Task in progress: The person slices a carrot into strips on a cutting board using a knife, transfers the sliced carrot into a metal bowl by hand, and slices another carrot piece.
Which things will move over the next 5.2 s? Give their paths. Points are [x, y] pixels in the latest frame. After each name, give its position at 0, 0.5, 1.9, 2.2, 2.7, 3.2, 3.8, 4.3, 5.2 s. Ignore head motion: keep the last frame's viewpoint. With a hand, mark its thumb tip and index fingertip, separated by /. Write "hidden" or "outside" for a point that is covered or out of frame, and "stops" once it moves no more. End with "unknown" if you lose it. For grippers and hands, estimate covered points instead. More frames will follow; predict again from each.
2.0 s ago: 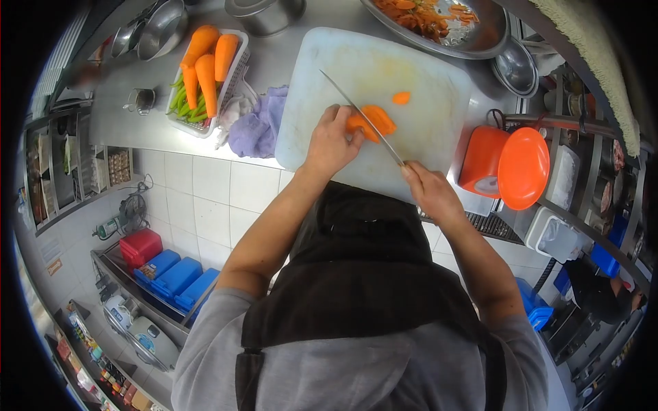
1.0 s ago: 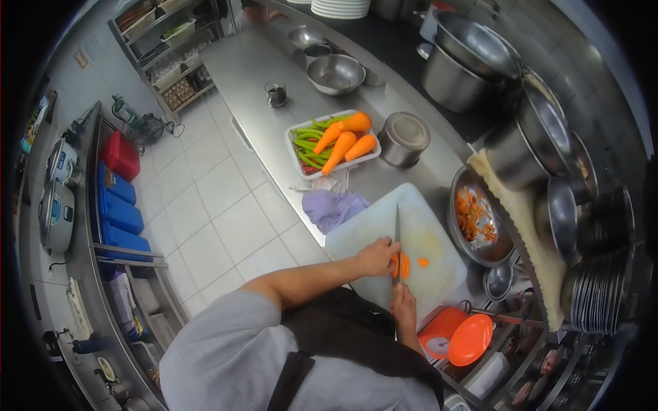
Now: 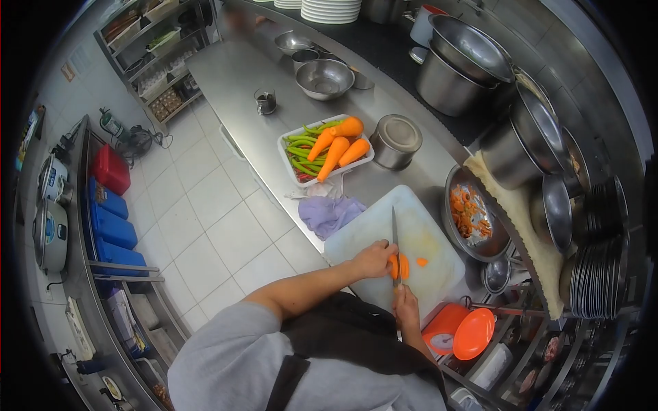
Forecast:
kitchen knife: [396, 253] [397, 253] [405, 263] [402, 281] [402, 282] [395, 254] [400, 275] [396, 253] [393, 251]
right hand: [401, 284]/[395, 289] [401, 284]/[394, 288] [410, 293]/[406, 296] [409, 315]/[407, 316] [410, 316]/[406, 318] [400, 284]/[396, 286] [408, 309]/[405, 311] [401, 282]/[398, 284] [399, 279]/[395, 280]

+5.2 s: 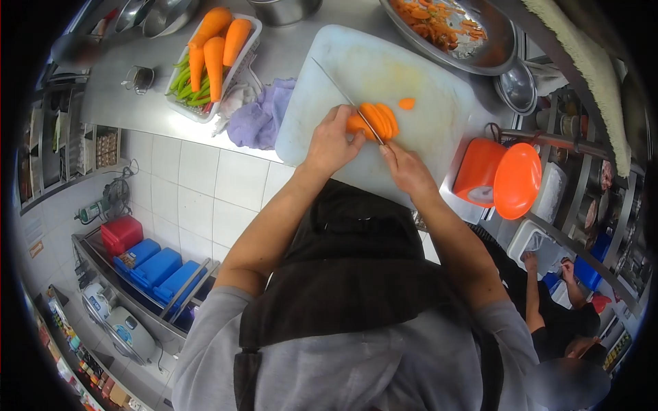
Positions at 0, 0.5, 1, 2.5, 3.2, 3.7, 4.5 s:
kitchen knife: [358, 111] [379, 139] [358, 110] [371, 130] [353, 110] [432, 136] [441, 144]
peeled carrot chunk: [357, 124] [358, 124] [357, 126] [357, 127] [359, 134] [316, 126] [317, 122]
left hand: [361, 128]/[355, 110] [361, 128]/[355, 110] [361, 128]/[356, 109] [359, 129]/[354, 112] [356, 141]/[358, 119] [316, 125]/[306, 109] [407, 100]/[409, 96]
right hand: [384, 145]/[383, 144] [412, 179]/[410, 182] [380, 142]/[381, 146] [401, 168]/[403, 170] [379, 141]/[381, 145] [443, 178]/[437, 180] [450, 181]/[443, 186]

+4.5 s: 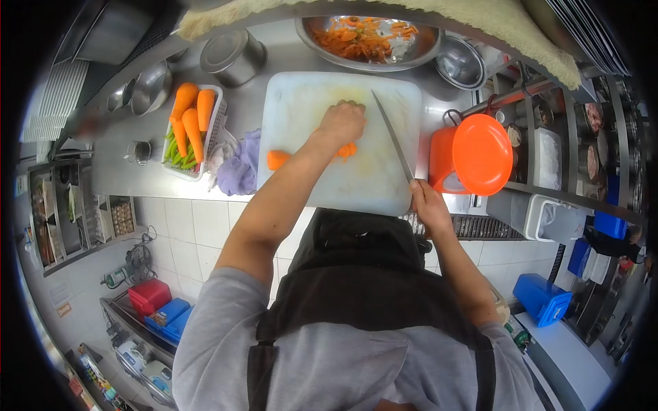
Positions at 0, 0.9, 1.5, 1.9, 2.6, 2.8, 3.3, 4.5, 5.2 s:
kitchen knife: [397, 147] [381, 146] [362, 127] [360, 124] [357, 124] [360, 130] [357, 127] [365, 140] [355, 138]
stack of carrot slices: [347, 150] [330, 140] [323, 139] [323, 139] [323, 139] [323, 139] [323, 139] [342, 146] [338, 147]
left hand: [354, 118]/[356, 114] [362, 140]/[360, 140] [360, 144]/[363, 142] [361, 143]/[362, 142] [360, 143]/[362, 142] [360, 144]/[361, 143] [360, 144]/[360, 144] [347, 152]/[353, 133] [334, 157]/[331, 130]
right hand: [414, 178]/[413, 185] [404, 178]/[404, 179] [387, 156]/[389, 158] [384, 153]/[386, 155] [380, 151]/[381, 154] [383, 156]/[383, 160] [380, 155]/[380, 158] [380, 171]/[379, 172] [374, 171]/[376, 173]

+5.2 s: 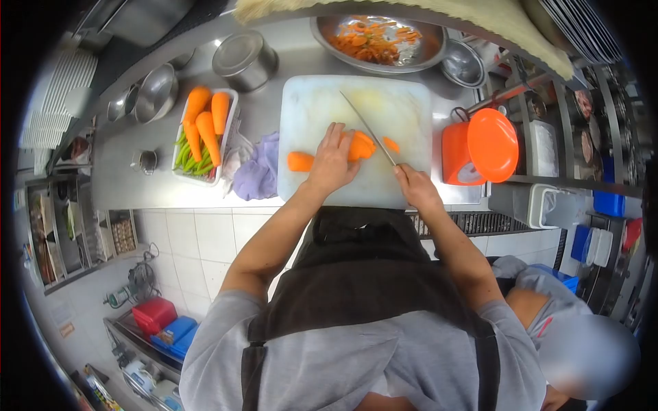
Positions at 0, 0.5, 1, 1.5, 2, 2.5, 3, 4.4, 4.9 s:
kitchen knife: [375, 137] [368, 141] [375, 154] [365, 133] [362, 134] [356, 135] [357, 141] [352, 137] [370, 144]
left hand: [357, 155]/[354, 128] [353, 155]/[354, 140] [353, 155]/[356, 137] [351, 153]/[354, 137] [351, 153]/[356, 135] [353, 153]/[350, 136] [353, 153]/[351, 135] [344, 153]/[345, 139] [344, 154]/[345, 139]
right hand: [396, 166]/[396, 169] [395, 168]/[397, 169] [406, 185]/[409, 183] [391, 160]/[392, 162] [388, 162]/[389, 164] [382, 158]/[383, 162] [386, 167]/[389, 170] [377, 161]/[377, 163] [396, 171]/[396, 172]

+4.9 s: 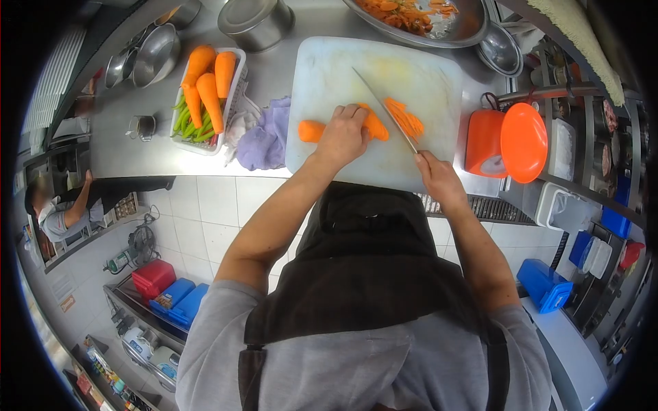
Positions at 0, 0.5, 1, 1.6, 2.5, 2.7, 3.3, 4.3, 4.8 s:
kitchen knife: [393, 119] [369, 109] [367, 108] [367, 110] [372, 111] [379, 129] [372, 121] [362, 114] [372, 126]
right hand: [419, 154]/[418, 153] [397, 140]/[397, 138] [393, 137]/[395, 136] [396, 138]/[396, 135] [398, 142]/[399, 143] [411, 163]/[410, 163] [402, 156]/[401, 158] [393, 149]/[395, 149] [402, 159]/[406, 161]

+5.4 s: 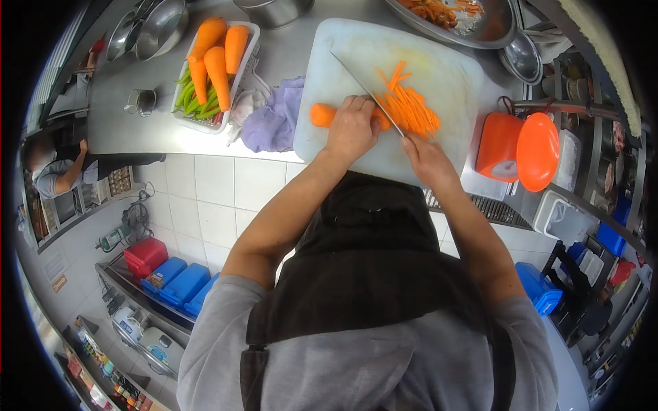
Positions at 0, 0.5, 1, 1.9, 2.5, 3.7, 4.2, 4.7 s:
kitchen knife: [376, 104] [379, 100] [374, 97] [368, 95] [365, 96] [368, 105] [364, 99] [361, 96]
left hand: [373, 116]/[372, 108] [367, 117]/[370, 106] [369, 114]/[370, 105] [366, 115]/[368, 106] [365, 114]/[365, 110] [362, 112]/[363, 109] stops
right hand: [405, 139]/[406, 141] [406, 135]/[407, 132] [401, 132]/[400, 128] [393, 128]/[394, 126] [389, 128]/[391, 129] [395, 141]/[396, 142] [389, 133]/[390, 135] [384, 132]/[387, 131]

